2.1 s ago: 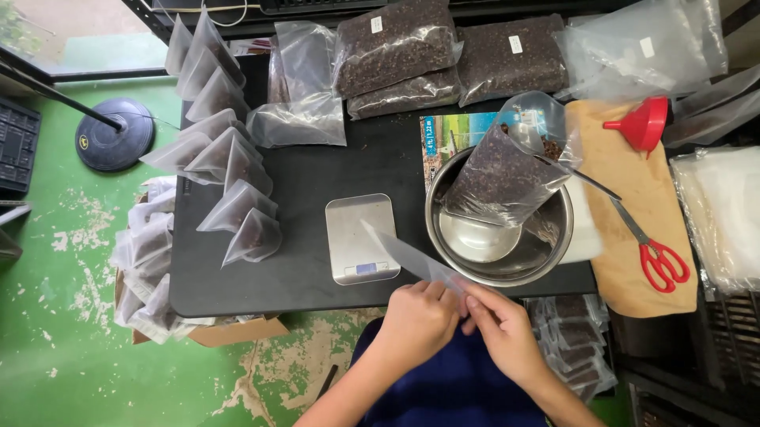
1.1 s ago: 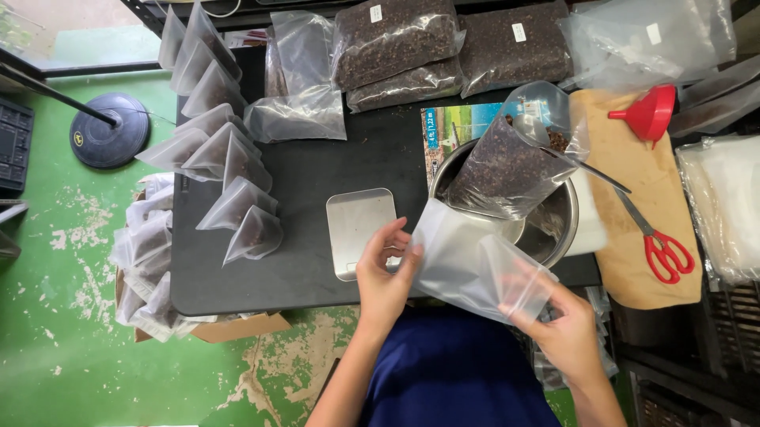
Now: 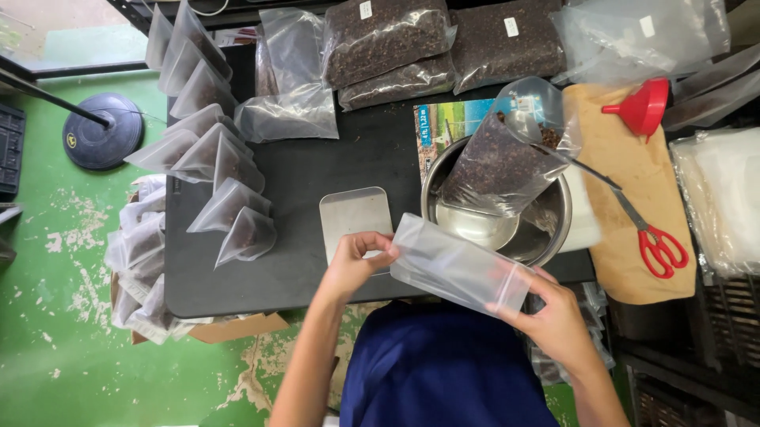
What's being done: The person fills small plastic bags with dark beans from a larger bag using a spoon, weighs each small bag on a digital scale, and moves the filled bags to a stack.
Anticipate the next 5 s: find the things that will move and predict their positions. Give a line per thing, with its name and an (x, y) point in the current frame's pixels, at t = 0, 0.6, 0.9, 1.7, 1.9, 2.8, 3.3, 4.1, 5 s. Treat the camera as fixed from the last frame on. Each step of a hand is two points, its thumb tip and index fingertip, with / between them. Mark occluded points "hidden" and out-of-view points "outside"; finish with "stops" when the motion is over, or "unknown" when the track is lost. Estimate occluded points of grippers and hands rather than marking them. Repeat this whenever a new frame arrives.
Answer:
small translucent zip pouch: (457, 267) (501, 237) (507, 235) (541, 218) (541, 218) (499, 158) (524, 154) (541, 184) (527, 152)
metal spoon: (570, 161) (585, 162) (610, 110) (616, 113) (623, 121) (634, 105) (707, 122) (612, 131) (664, 122)
left hand: (401, 251)/(395, 255) (531, 268)/(476, 176) (504, 209)/(476, 184) (529, 206)/(496, 178) (529, 204)/(499, 176) (533, 175)/(495, 122) (561, 180)/(498, 119) (576, 200)/(512, 151) (563, 173)/(501, 109)
right hand: (490, 308)/(497, 261) (596, 210)/(628, 199) (616, 123)/(613, 114) (646, 105)/(624, 116) (654, 114)/(631, 122) (691, 99)/(682, 101) (727, 177)/(697, 165) (653, 119)/(630, 127) (700, 150)/(670, 145)

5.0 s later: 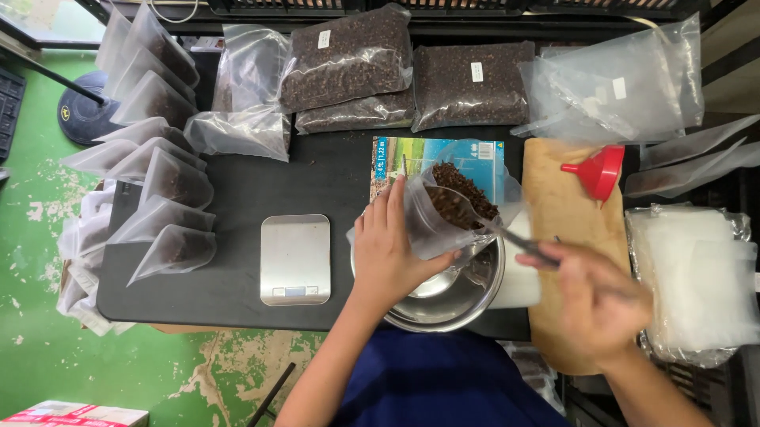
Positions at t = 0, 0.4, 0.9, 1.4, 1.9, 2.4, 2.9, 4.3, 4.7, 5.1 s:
small translucent zip pouch: (422, 225) (434, 251) (446, 253) (421, 227) (430, 227) (441, 254) (430, 231) (274, 247) (277, 258) (277, 258)
metal spoon: (513, 238) (517, 207) (530, 215) (550, 197) (531, 248) (516, 204) (546, 201) (560, 219) (551, 217) (546, 221)
left hand: (458, 251)/(399, 179) (462, 287)/(417, 212) (469, 285)/(426, 216) (449, 254)/(407, 190) (462, 254)/(410, 187) (465, 286)/(429, 221) (456, 260)/(414, 194) (301, 247)/(246, 244) (314, 266)/(221, 274) (414, 322)/(406, 329)
right hand: (562, 266)/(546, 249) (524, 222)/(517, 214) (578, 207)/(556, 212) (611, 196)/(591, 202) (587, 287)/(568, 267) (548, 206)/(529, 206) (607, 204)/(586, 209) (624, 256)/(605, 242) (610, 249)/(594, 239) (601, 261)/(591, 243)

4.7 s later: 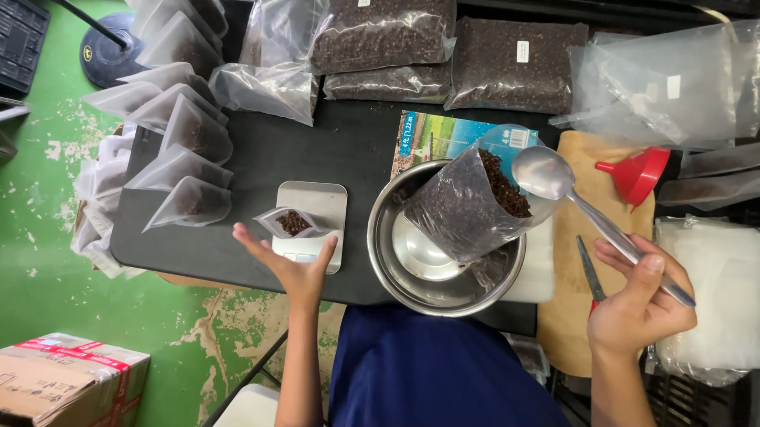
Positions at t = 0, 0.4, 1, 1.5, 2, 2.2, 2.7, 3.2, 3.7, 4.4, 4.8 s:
metal spoon: (591, 215) (492, 238) (431, 278) (489, 251) (557, 270) (534, 277) (183, 327) hidden (403, 270) (410, 294) (418, 293)
left hand: (332, 236)/(238, 232) (428, 305)/(419, 311) (328, 249)/(263, 250) (286, 274)/(226, 269) (280, 280)/(220, 270) (272, 280)/(215, 269) (244, 289)/(190, 275) (219, 309)/(159, 302) (210, 310)/(160, 298) (227, 309)/(177, 290) (231, 305)/(183, 284)
right hand: (655, 255)/(635, 242) (643, 267)/(630, 247) (645, 311)/(641, 285) (596, 224)/(574, 222) (660, 255)/(645, 243) (658, 259)/(639, 246) (487, 252)/(478, 249) (355, 295)/(358, 288) (590, 232)/(571, 230) (593, 250)/(575, 240) (608, 247)/(589, 236)

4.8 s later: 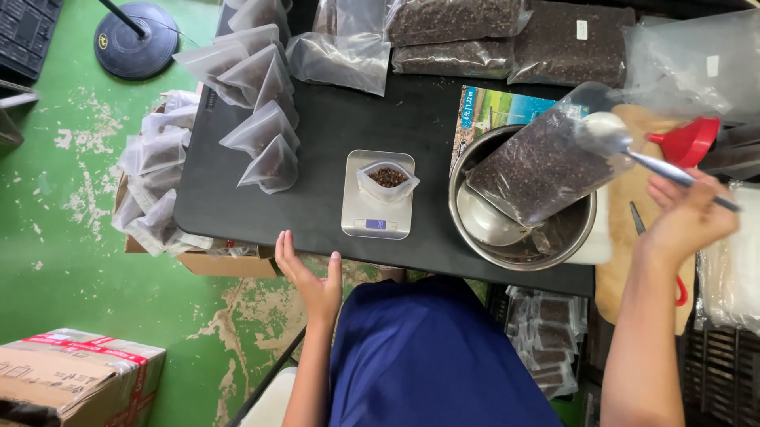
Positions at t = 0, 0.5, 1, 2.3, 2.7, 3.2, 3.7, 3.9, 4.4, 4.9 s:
small translucent zip pouch: (386, 181) (386, 181) (386, 181) (386, 181) (384, 185) (470, 221) (466, 250) (457, 254) (416, 264) (215, 230)
metal spoon: (651, 164) (660, 160) (519, 174) (522, 253) (506, 234) stops
left hand: (333, 254)/(289, 233) (327, 253)/(285, 233) (330, 253)/(286, 232) (362, 213)/(328, 175) (397, 208)/(357, 148) (475, 242)/(469, 191) (468, 236)/(465, 234) (474, 250)/(469, 250) (412, 257)/(411, 259) (192, 228)/(202, 236)
right hand: (711, 181)/(688, 174) (717, 191)/(699, 180) (577, 183)/(558, 181) (544, 267)/(556, 271) (532, 264)/(559, 262) (471, 250)/(512, 196) (500, 240)/(502, 247) (475, 252)/(479, 256) (453, 257)/(456, 265) (566, 251)/(558, 252)

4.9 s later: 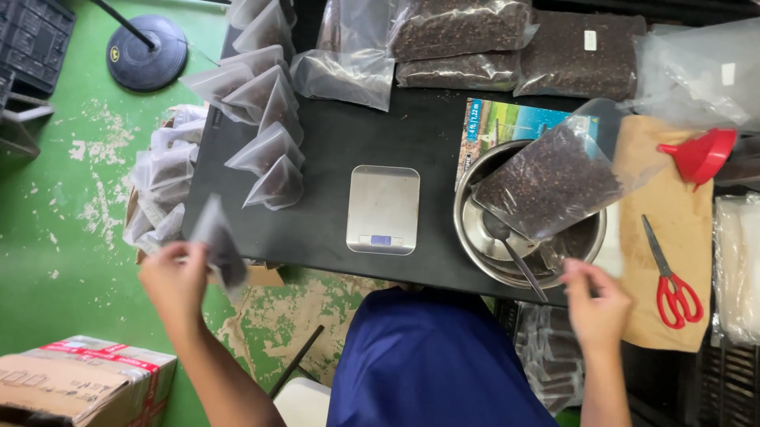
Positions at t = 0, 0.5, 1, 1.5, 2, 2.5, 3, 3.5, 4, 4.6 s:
small translucent zip pouch: (221, 247) (234, 132) (237, 121) stops
small translucent zip pouch: hidden (605, 235) (605, 233) (641, 235) (549, 243) (537, 237) (516, 221) (544, 216) (561, 225) (560, 229)
left hand: (198, 246)/(208, 252) (218, 144)/(212, 136) (422, 185)/(420, 166) (600, 278)/(604, 277) (586, 274)/(582, 280) (562, 247)/(547, 266) (540, 248)/(535, 264) (592, 267)/(597, 265) (497, 204)/(490, 182) (500, 203)/(490, 207)
right hand: (575, 266)/(568, 267) (593, 249)/(618, 250) (628, 259)/(643, 256) (663, 270)/(645, 260) (580, 280)/(577, 295) (575, 246)/(581, 269) (552, 258)/(545, 257) (559, 264)/(564, 221) (571, 268)/(584, 235) (577, 271)/(588, 240)

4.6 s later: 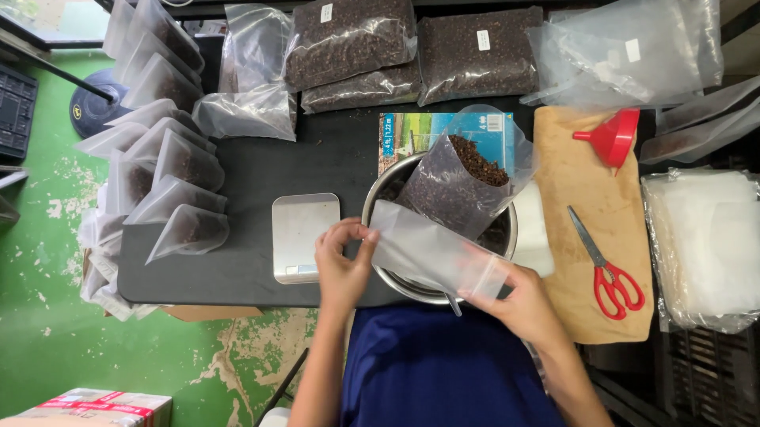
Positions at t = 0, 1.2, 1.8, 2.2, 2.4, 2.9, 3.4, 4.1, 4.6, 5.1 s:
small translucent zip pouch: (437, 251) (358, 259) (418, 267) (422, 265) (420, 264) (427, 251) (434, 256) (420, 232) (415, 206) (415, 205)
metal spoon: (449, 297) (469, 257) (532, 163) (511, 157) (511, 146) (490, 144) (507, 160) (548, 158) (557, 149) (557, 148)
left hand: (378, 232)/(369, 237) (359, 248)/(352, 219) (419, 249)/(426, 224) (424, 244)/(425, 215) (418, 244)/(427, 220) (424, 233)/(429, 201) (427, 242)/(429, 209) (433, 241)/(415, 191) (442, 229)/(418, 169) (441, 226)/(415, 170)
right hand: (453, 294)/(467, 259) (533, 276)/(485, 275) (542, 173)/(534, 158) (507, 162)/(500, 154) (533, 143)/(530, 132) (498, 128)/(509, 146) (524, 150)/(531, 155) (575, 151)/(585, 149) (595, 140)/(603, 137) (599, 140)/(606, 134)

